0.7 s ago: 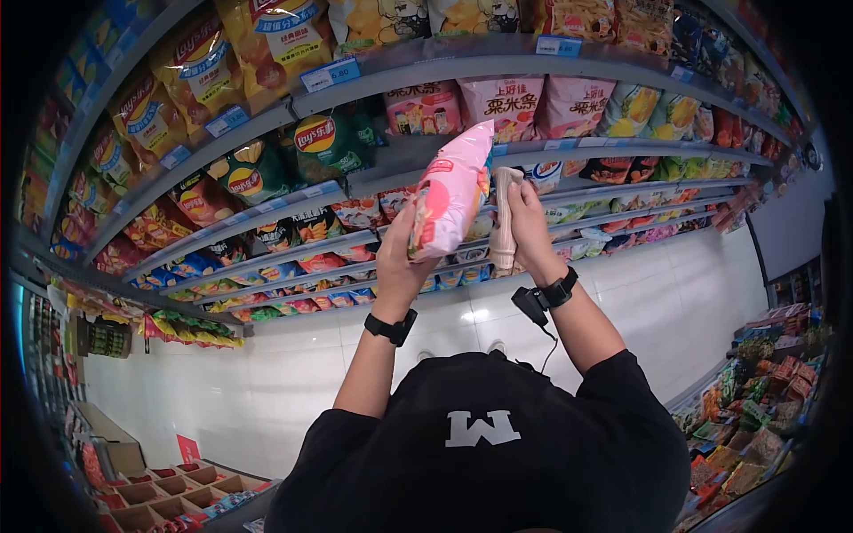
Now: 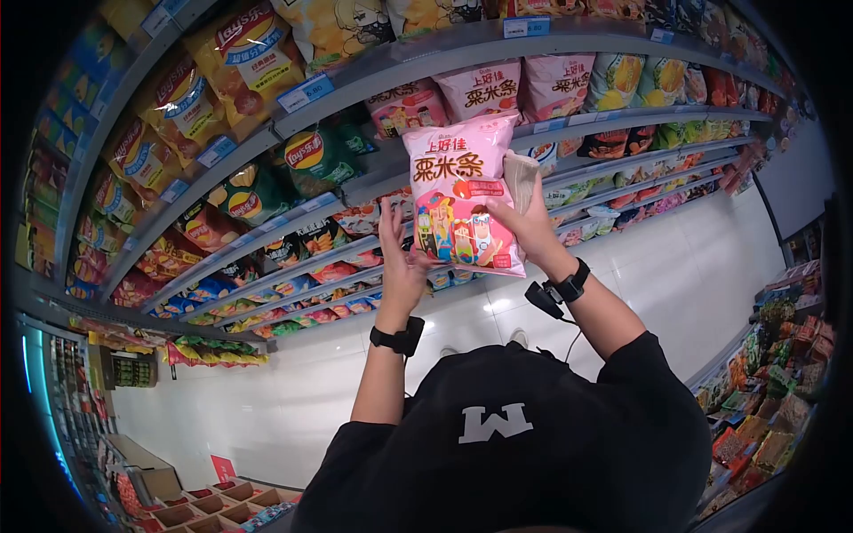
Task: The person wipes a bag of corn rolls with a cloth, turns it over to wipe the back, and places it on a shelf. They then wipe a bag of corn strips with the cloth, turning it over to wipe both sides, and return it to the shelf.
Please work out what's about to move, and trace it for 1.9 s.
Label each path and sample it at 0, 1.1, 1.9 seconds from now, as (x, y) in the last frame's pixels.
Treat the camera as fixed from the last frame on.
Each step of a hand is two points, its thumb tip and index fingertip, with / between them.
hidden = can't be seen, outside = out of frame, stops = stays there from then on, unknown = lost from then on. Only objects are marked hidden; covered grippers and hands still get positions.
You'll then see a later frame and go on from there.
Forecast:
pink bag of corn strips: (464, 195) (409, 174) (385, 122)
beige wiping cloth: (521, 180) (469, 176) (429, 112)
left hand: (431, 250)/(383, 202) (415, 195)/(384, 189) (384, 133)/(352, 113)
right hand: (487, 201)/(505, 161) (452, 201)/(467, 167) (408, 127)/(426, 105)

